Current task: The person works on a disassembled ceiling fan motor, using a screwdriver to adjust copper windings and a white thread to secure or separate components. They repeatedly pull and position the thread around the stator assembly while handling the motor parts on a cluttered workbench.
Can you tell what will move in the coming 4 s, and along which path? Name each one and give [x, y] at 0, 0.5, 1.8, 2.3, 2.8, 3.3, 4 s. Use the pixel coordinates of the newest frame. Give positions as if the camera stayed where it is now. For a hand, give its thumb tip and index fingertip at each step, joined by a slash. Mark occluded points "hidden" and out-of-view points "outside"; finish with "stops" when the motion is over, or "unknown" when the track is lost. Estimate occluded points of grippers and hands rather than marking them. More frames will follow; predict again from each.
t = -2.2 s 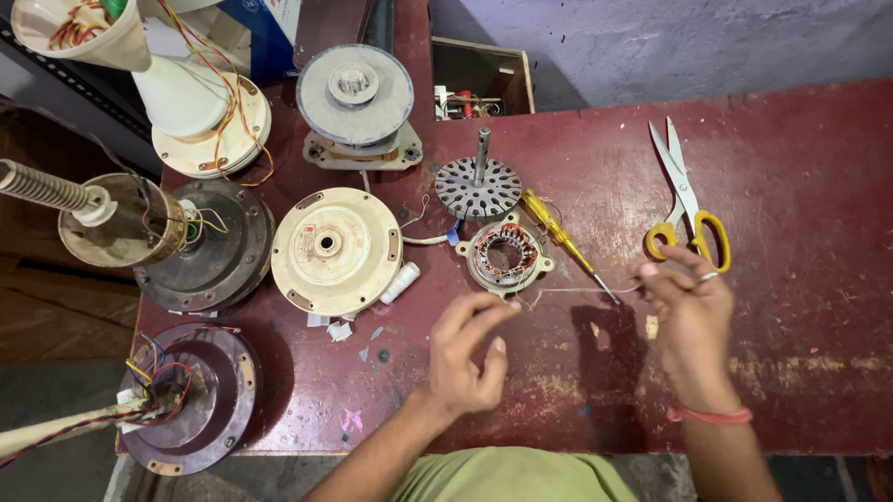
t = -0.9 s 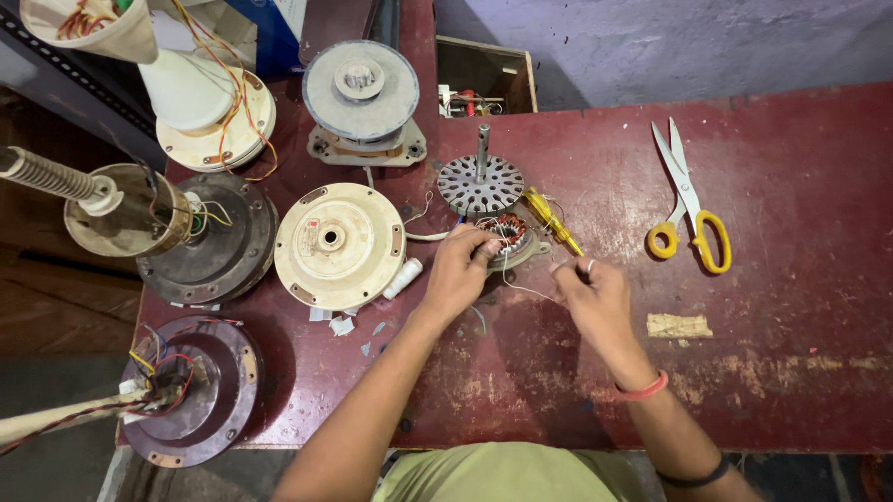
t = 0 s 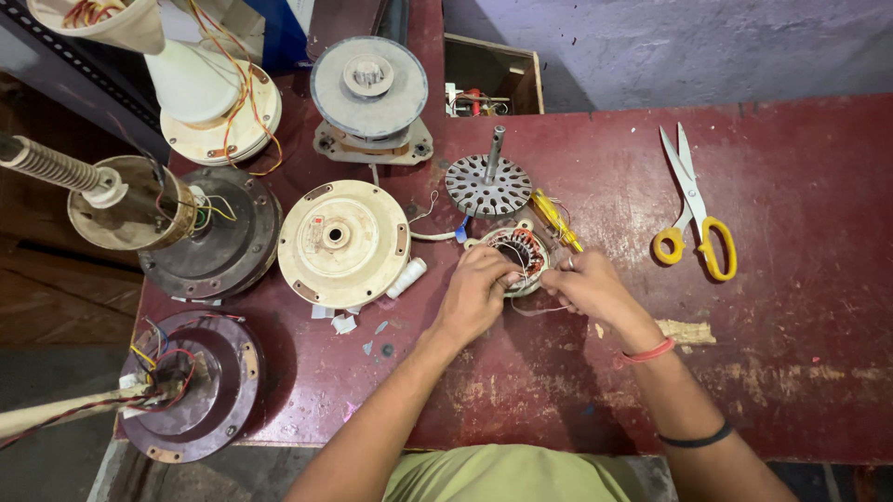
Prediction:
length of white thread: [534, 311] [533, 305] [535, 294] [542, 303] [573, 270] [543, 280] [544, 272]
left hand: [513, 277]/[517, 270] [496, 271]/[503, 241] [523, 269]/[516, 268] [521, 262]/[513, 262] [515, 250]/[508, 254] [541, 259]/[535, 259] [533, 271]/[529, 267]
right hand: [547, 278]/[554, 290] [541, 280]/[545, 295] [535, 283]/[543, 280] [546, 305]/[544, 308] [602, 287]/[584, 277] [550, 277]/[550, 240] [554, 277]/[542, 262]

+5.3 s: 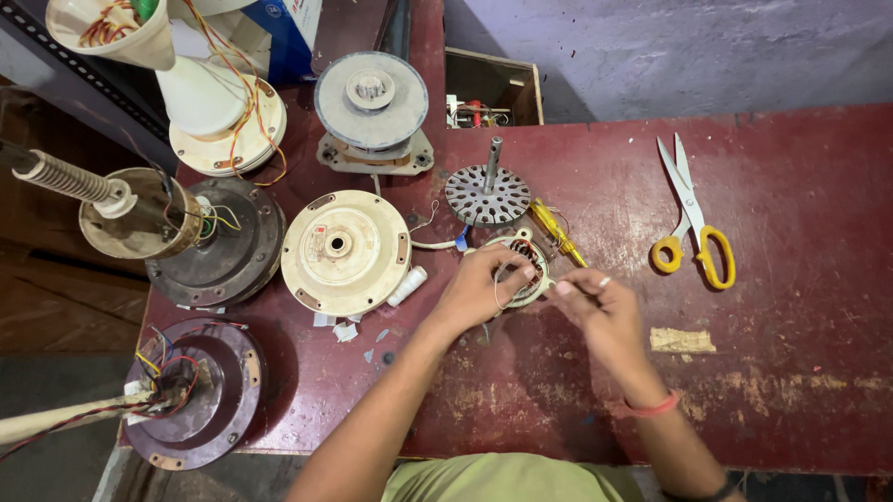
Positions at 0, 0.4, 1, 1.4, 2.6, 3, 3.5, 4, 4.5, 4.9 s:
small stator with copper windings: [512, 269] [511, 271] [514, 275] [514, 275] [515, 267] [516, 269] [518, 288] [515, 308] stops
length of white thread: [523, 286] [600, 308] [660, 339] [615, 290] [554, 261] [551, 262] [555, 280] [559, 300] [549, 295] [550, 279]
left hand: [531, 274]/[527, 271] [503, 279]/[518, 268] unknown
right hand: [563, 288]/[559, 287] [666, 300]/[656, 293] [789, 400]/[792, 400] [663, 344]/[669, 327] [568, 283]/[561, 290] [556, 302]/[554, 308] [563, 319]/[559, 323] [570, 332]/[567, 340] [558, 339]/[560, 348] [546, 322]/[552, 318]

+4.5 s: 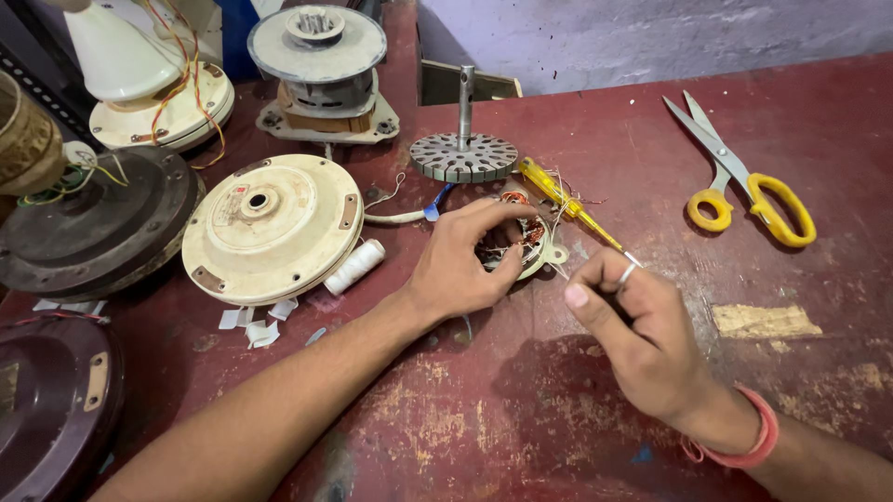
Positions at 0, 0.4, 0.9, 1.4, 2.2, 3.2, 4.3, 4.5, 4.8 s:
small stator with copper windings: [505, 238] [502, 243] [494, 240] [487, 235] [492, 235] [493, 231] [494, 245] stops
length of white thread: [555, 248] [554, 240] [550, 230] [554, 234] [555, 262] [576, 247] [633, 237] [654, 216] [676, 213]
left hand: [516, 251]/[532, 214] [519, 255]/[523, 236] [521, 254]/[519, 237] [509, 248]/[509, 236] [513, 249]/[515, 242] [463, 213]/[478, 198] [530, 301]/[522, 288] [531, 295]/[516, 290] [529, 293]/[515, 289]
right hand: [575, 292]/[580, 311] [553, 285]/[562, 284] [538, 257]/[573, 289] [539, 277]/[575, 311] [608, 257]/[582, 283] [598, 279]/[613, 311] [725, 138]/[738, 167] [763, 132]/[765, 136] [805, 139]/[817, 131]

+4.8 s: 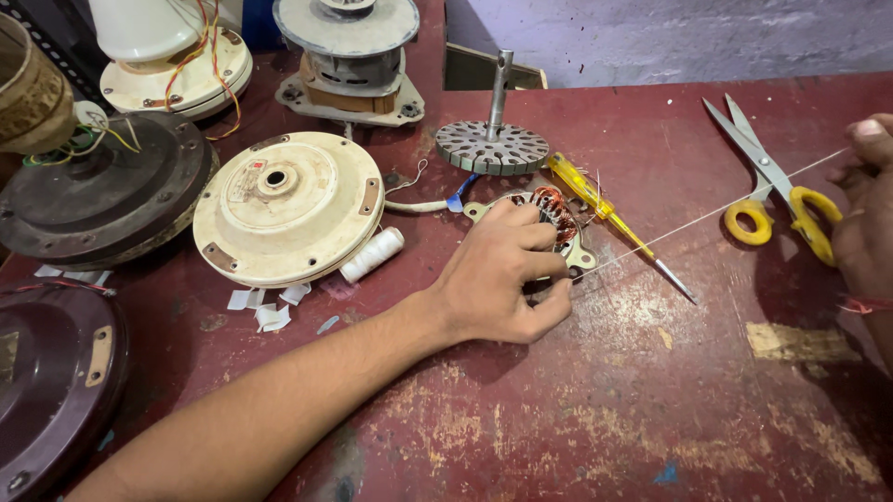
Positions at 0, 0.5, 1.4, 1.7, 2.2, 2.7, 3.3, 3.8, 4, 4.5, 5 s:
length of white thread: [705, 216] [618, 151] [720, 206] [614, 136] [649, 266] [630, 254] [632, 147] [633, 258] [618, 272] [625, 294] [623, 287]
left hand: [561, 291]/[545, 286] [527, 240]/[544, 207] [552, 257]/[582, 203] [555, 259]/[576, 224] [555, 263]/[574, 237] [591, 344]/[642, 286] [559, 284]/[590, 231] [562, 290]/[595, 237] [570, 308]/[603, 274] [547, 244]/[562, 217] [543, 238]/[554, 219]
right hand: [857, 142]/[872, 135] [706, 175]/[741, 137] [826, 118]/[824, 113] [713, 119]/[710, 120] [756, 320]/[760, 313] [686, 324]/[688, 330] [722, 164]/[716, 162] [706, 363]/[703, 369] [718, 414]/[720, 423] [611, 238]/[620, 228] [624, 215]/[622, 213]

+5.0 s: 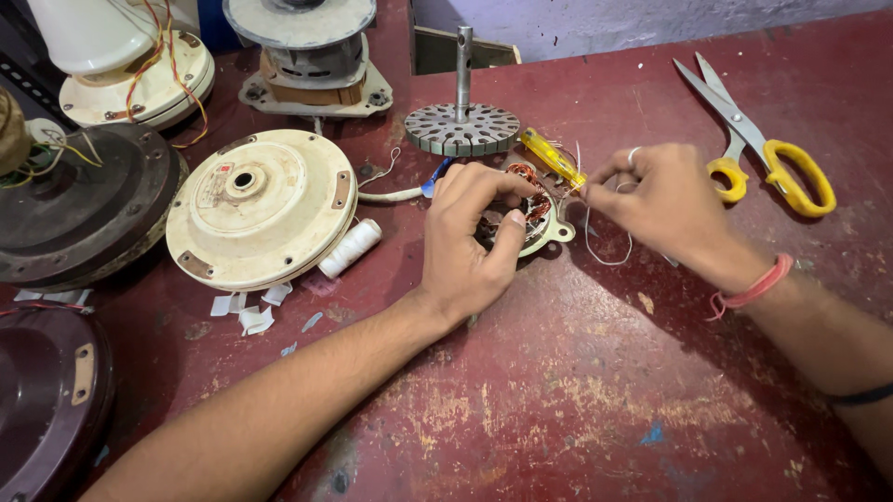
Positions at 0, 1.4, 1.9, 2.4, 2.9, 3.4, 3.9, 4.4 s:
length of white thread: [603, 259] [556, 102] [655, 156] [678, 145] [654, 157] [670, 125] [571, 203] [569, 220]
left hand: [513, 217]/[522, 196] [520, 223]/[529, 202] [520, 222]/[529, 201] [521, 224]/[532, 200] [550, 267]/[558, 175] [545, 266]/[559, 164] [527, 238]/[541, 186] [543, 258]/[562, 209]
right hand: [598, 187]/[596, 186] [644, 128]/[641, 76] [850, 123]/[845, 129] [842, 77]/[839, 83] outside/[888, 78] [871, 38]/[847, 48] [588, 224]/[586, 207] [587, 238]/[581, 225]

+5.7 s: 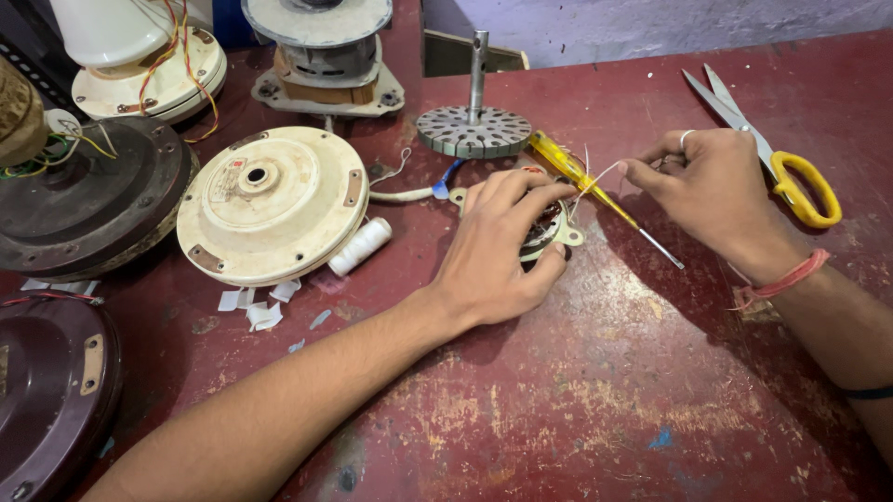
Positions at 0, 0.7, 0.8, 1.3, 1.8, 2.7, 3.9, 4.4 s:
length of white thread: [597, 179] [600, 319] [600, 307] [551, 272] stops
left hand: [556, 254]/[568, 190] [512, 228]/[531, 184] [513, 228]/[531, 185] [515, 219]/[526, 182] [541, 227]/[553, 195] [543, 211]/[545, 202] [525, 207]/[538, 197] [533, 215]/[539, 210]
right hand: [632, 166]/[640, 168] [675, 376]/[679, 374] [683, 403]/[685, 401] [631, 193]/[603, 183] [587, 210]/[574, 197] [579, 222]/[575, 213] [565, 228]/[562, 216] [564, 225]/[563, 212]

